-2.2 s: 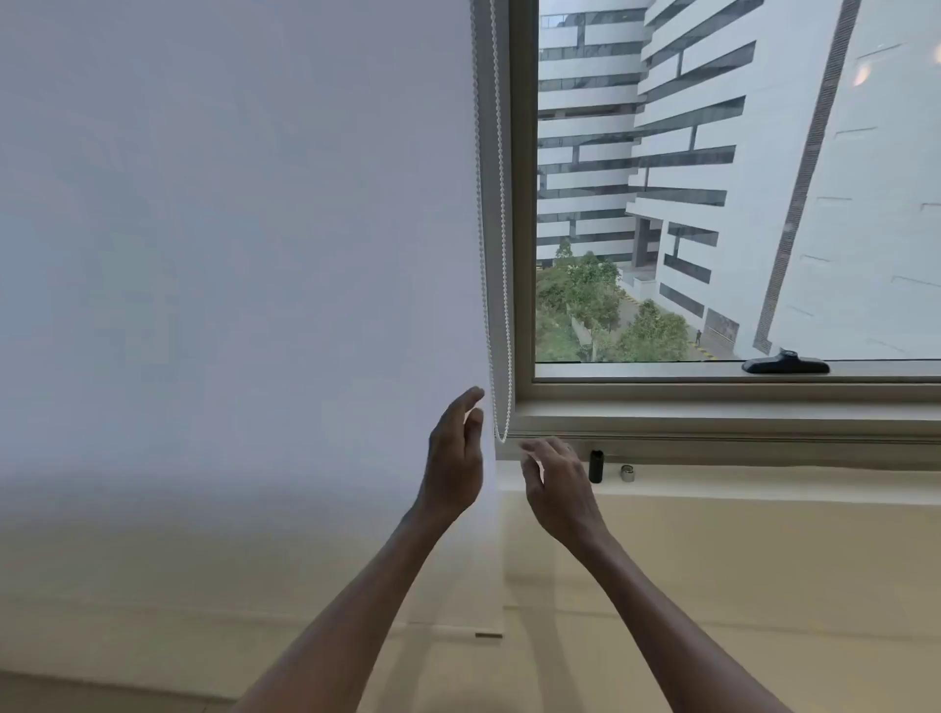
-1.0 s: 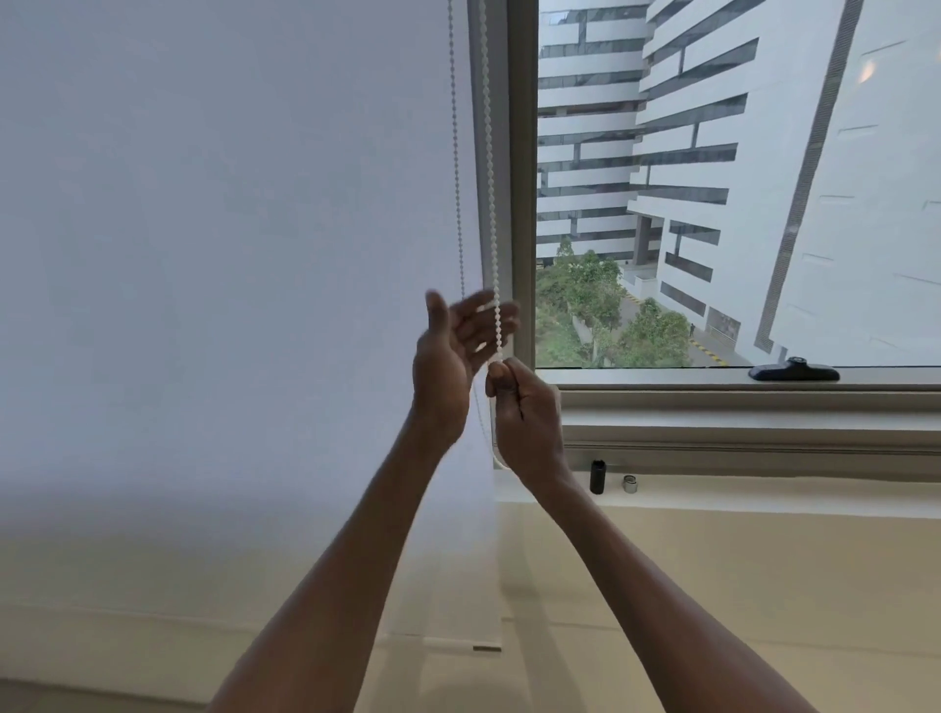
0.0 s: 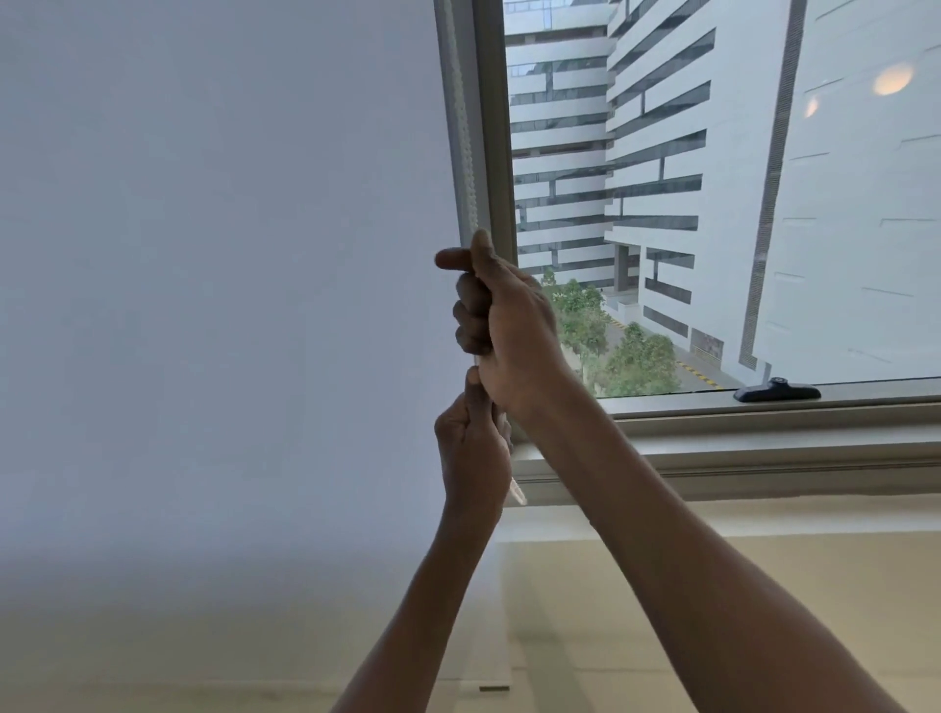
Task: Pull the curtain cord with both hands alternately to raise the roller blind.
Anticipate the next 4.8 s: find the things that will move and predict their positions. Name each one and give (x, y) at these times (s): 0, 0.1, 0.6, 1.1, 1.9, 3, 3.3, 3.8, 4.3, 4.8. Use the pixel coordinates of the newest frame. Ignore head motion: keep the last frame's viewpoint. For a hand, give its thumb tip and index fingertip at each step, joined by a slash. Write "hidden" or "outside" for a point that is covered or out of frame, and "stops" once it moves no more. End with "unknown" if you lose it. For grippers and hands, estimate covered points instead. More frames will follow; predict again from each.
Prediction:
white beaded cord loop: (479, 272) (480, 268) (475, 272) (443, 264) (478, 252) (438, 231) (420, 248) (474, 227) (483, 226) (465, 224)
white roller blind: (235, 341) (235, 341) (234, 326) (233, 327) (221, 316) (217, 296) (218, 283) (213, 280) (208, 276) (194, 263)
left hand: (479, 372)/(488, 431) (476, 372)/(489, 431) (425, 189)/(515, 217) (427, 235)/(454, 284) (469, 326)/(502, 380) (424, 226)/(456, 234) (417, 289)/(448, 309) (464, 327)/(474, 385) (453, 322)/(515, 363) (412, 78)/(489, 106)
right hand: (474, 241)/(434, 263) (480, 242)/(452, 273) (481, 367)/(470, 404) (480, 365)/(474, 397) (467, 184)/(454, 233) (463, 360)/(467, 396) (485, 346)/(454, 356) (457, 162)/(419, 186) (474, 222)/(452, 261) (464, 292)/(448, 331)

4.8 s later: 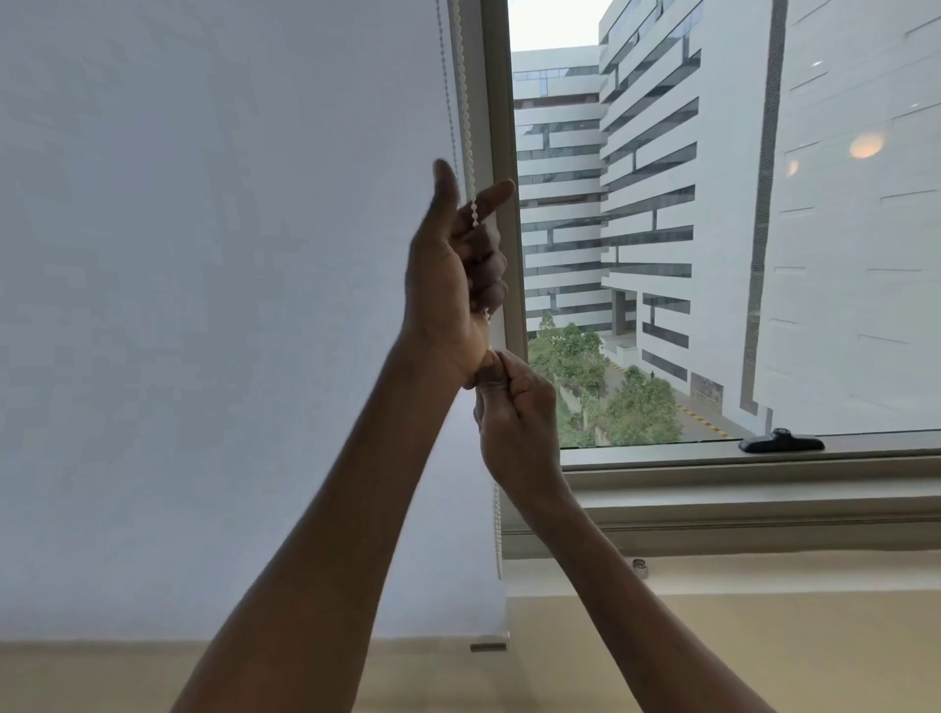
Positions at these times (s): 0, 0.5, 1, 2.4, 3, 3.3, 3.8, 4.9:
white beaded cord loop: (484, 287) (443, 284) (484, 300) (469, 289) (500, 283) (501, 287) (488, 293) (478, 289)
white roller blind: (238, 323) (235, 316) (240, 313) (243, 294) (222, 272) (227, 271) (228, 259) (235, 247)
left hand: (447, 172)/(513, 195) (442, 286)/(475, 303) (488, 347)/(514, 390) (445, 202)/(477, 226) (494, 342)/(512, 408) (487, 337)/(512, 403) (405, 185)/(508, 211) (483, 309)/(516, 342)
right hand: (486, 352)/(471, 389) (485, 418)/(481, 450) (478, 217)/(435, 232) (486, 346)/(488, 383) (495, 188)/(453, 203) (505, 187)/(473, 207) (491, 335)/(473, 368) (498, 197)/(453, 214)

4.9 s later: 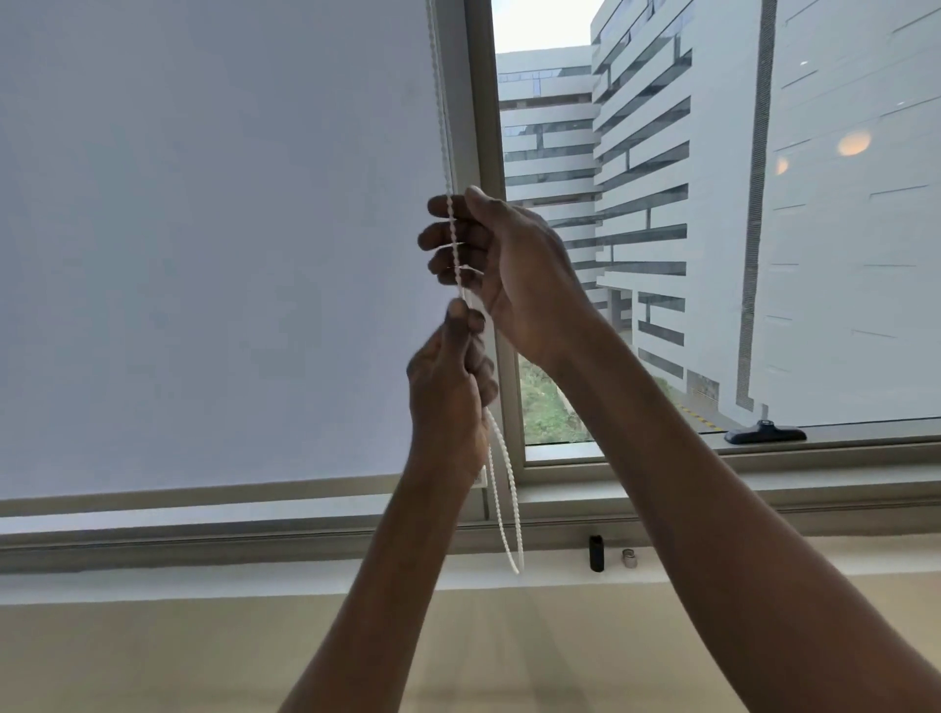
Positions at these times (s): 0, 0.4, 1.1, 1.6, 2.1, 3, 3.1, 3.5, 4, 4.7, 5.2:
white beaded cord loop: (459, 287) (489, 282) (460, 284) (453, 282) (480, 290) (455, 295) (453, 296) (441, 296) (457, 285) (452, 300) (446, 305)
white roller blind: (228, 250) (230, 241) (248, 230) (261, 230) (251, 213) (256, 208) (254, 209) (260, 210) (257, 187) (242, 167) (253, 176)
left hand: (465, 306)/(494, 336) (487, 326)/(505, 382) (416, 195)/(479, 232) (436, 222)/(474, 256) (478, 341)/(494, 395) (417, 211)/(483, 244) (423, 228)/(458, 259) (421, 246)/(440, 275) (456, 341)/(476, 392) (396, 265)/(485, 284) (427, 253)/(446, 278)
right hand: (476, 200)/(434, 217) (487, 200)/(457, 212) (465, 336)/(462, 372) (497, 312)/(470, 332) (472, 235)/(441, 248) (458, 360)/(452, 397) (463, 362)/(464, 401) (471, 353)/(464, 388) (451, 230)/(415, 252) (455, 346)/(448, 383) (455, 362)/(452, 401)

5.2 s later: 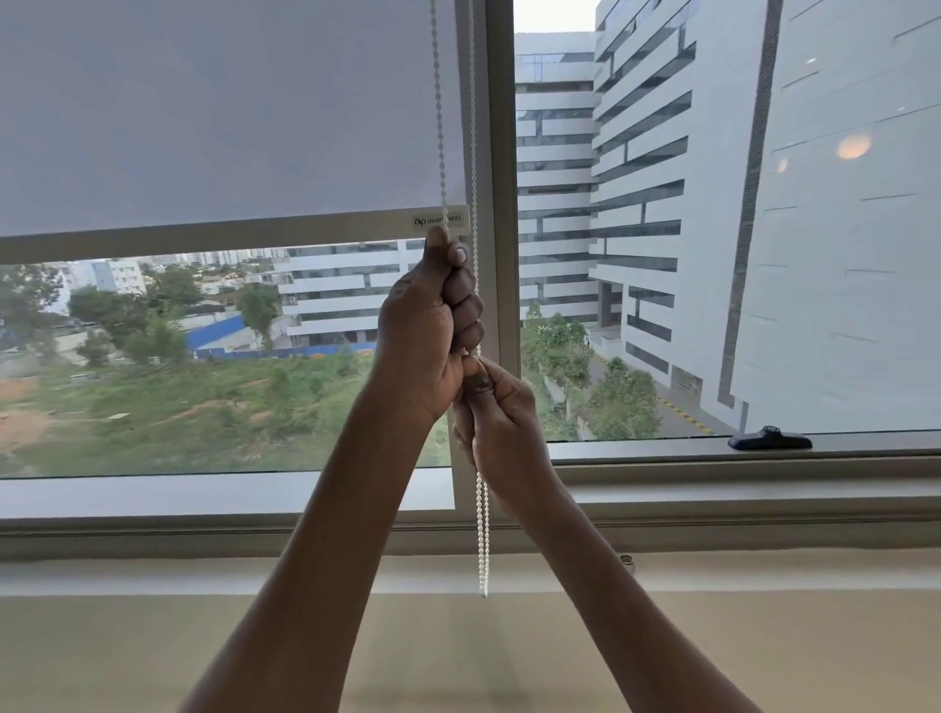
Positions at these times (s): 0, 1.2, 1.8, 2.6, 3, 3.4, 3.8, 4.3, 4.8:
white beaded cord loop: (459, 294) (488, 267) (476, 232) (457, 255) (500, 250) (499, 254) (513, 265) (497, 264) (469, 270)
white roller blind: (231, 123) (151, 38) outside outside outside outside outside outside outside
left hand: (439, 232)/(461, 263) (483, 347)/(514, 408) (404, 171)/(514, 216) (454, 266)/(486, 315) (503, 335)/(517, 394) (496, 347)/(505, 401) (445, 306)/(515, 317) (461, 161)/(552, 191) (461, 205)/(484, 219)
right hand: (465, 361)/(462, 406) (487, 197)/(460, 247) (480, 335)/(475, 380) (508, 337)/(469, 338) (505, 209)/(461, 233) (501, 218)/(476, 247) (514, 249)/(494, 286) (498, 353)/(484, 387) (485, 353)/(488, 395)

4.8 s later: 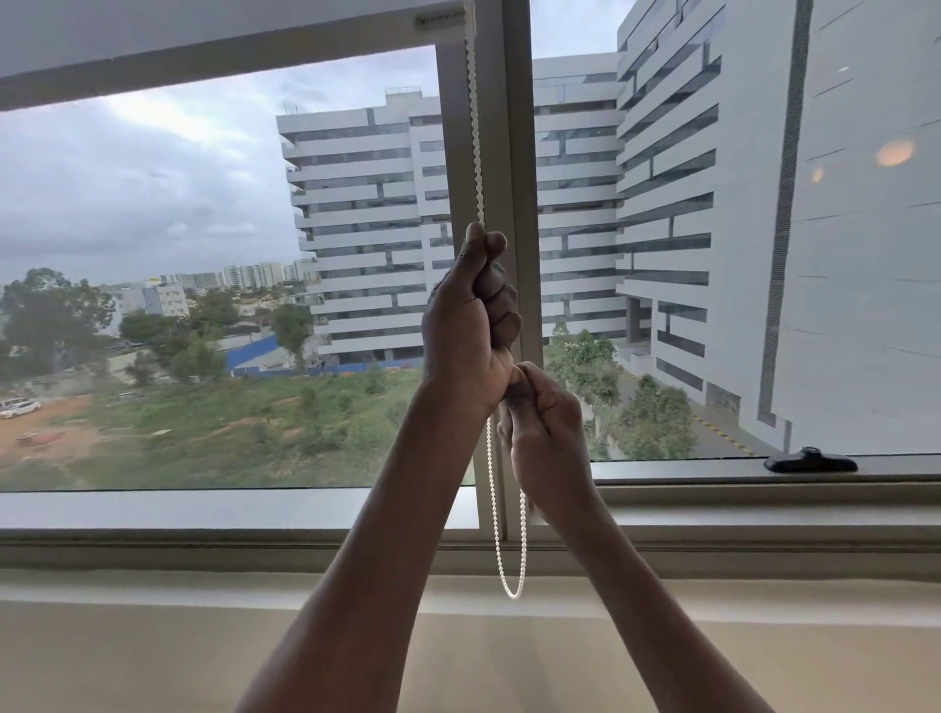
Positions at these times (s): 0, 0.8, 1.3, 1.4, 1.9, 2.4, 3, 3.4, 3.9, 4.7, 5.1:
white beaded cord loop: (488, 294) (498, 300) (502, 296) (503, 295) (507, 288) (487, 301) (495, 298) (510, 291) (513, 288) (481, 282) (489, 282)
white roller blind: (221, 37) (63, 30) (57, 14) (42, 8) hidden hidden hidden hidden hidden hidden hidden
left hand: (480, 233)/(502, 246) (501, 356)/(519, 397) (503, 366)/(523, 415) (490, 361)/(541, 390) (483, 225)/(557, 244) (476, 248)/(498, 262) (501, 369)/(522, 403) (506, 366)/(505, 429) (445, 268)/(516, 287) (472, 223)/(493, 238) (477, 254)/(504, 276)
right hand: (505, 373)/(508, 414) (496, 245)/(456, 264) (499, 251)/(483, 283) (499, 265)/(486, 302) (504, 395)/(499, 426) (494, 393)/(498, 420) (503, 232)/(456, 253) (512, 239)/(495, 274) (517, 336)/(503, 379) (511, 356)/(498, 397) (546, 161)/(484, 196)

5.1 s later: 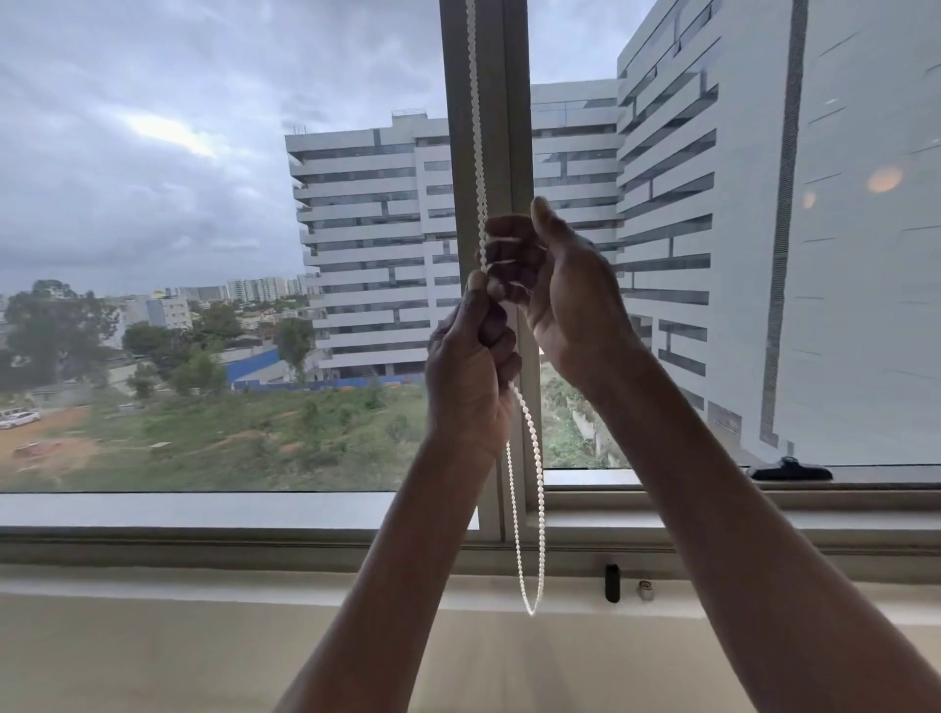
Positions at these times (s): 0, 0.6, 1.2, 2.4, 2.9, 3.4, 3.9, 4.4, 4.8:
white beaded cord loop: (490, 301) (513, 299) (520, 295) (509, 305) (504, 300) (516, 308) (518, 307) (506, 299) (506, 307)
left hand: (481, 279)/(502, 298) (519, 384)/(530, 435) (462, 286)/(527, 299) (496, 263)/(523, 288) (502, 349)/(530, 372) (517, 366)/(530, 395) (496, 338)/(532, 370) (496, 266)/(527, 281) (498, 272)/(517, 288)
right hand: (536, 208)/(487, 234) (514, 254)/(486, 276) (522, 342)/(507, 376) (537, 298)/(523, 293) (508, 240)/(470, 257) (517, 266)/(497, 282) (522, 294)/(504, 312) (514, 376)/(513, 409) (515, 379)/(517, 412)

